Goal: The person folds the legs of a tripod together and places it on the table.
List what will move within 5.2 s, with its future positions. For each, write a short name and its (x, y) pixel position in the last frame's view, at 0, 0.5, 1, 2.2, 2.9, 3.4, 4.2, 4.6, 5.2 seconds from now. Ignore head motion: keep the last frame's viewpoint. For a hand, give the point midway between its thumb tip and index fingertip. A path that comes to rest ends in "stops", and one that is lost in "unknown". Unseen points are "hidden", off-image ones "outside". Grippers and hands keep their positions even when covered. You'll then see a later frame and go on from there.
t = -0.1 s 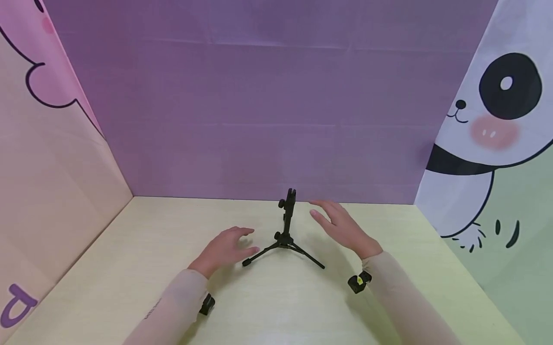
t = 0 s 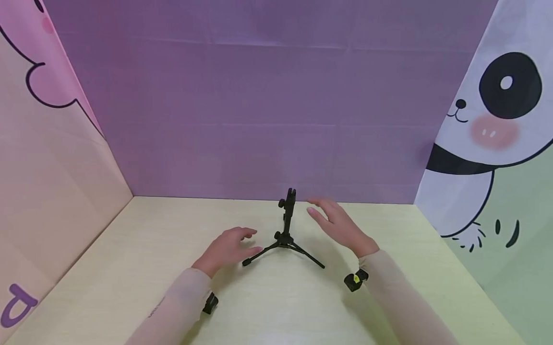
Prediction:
left hand: (252, 239) (264, 244) (269, 244) (270, 244) (270, 244) (270, 241) (270, 238) stops
right hand: (298, 204) (285, 198) (281, 195) stops

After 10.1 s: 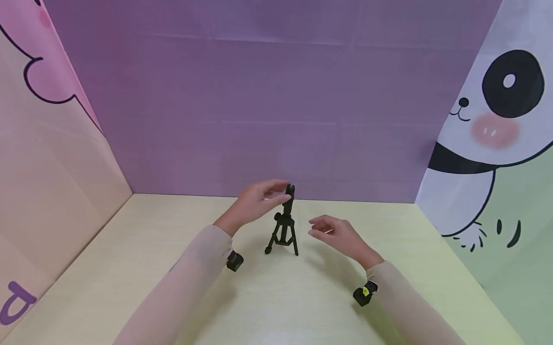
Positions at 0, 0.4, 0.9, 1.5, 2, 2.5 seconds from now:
right hand: (300, 226) (303, 230) (303, 231) (303, 232) (296, 232) (285, 231)

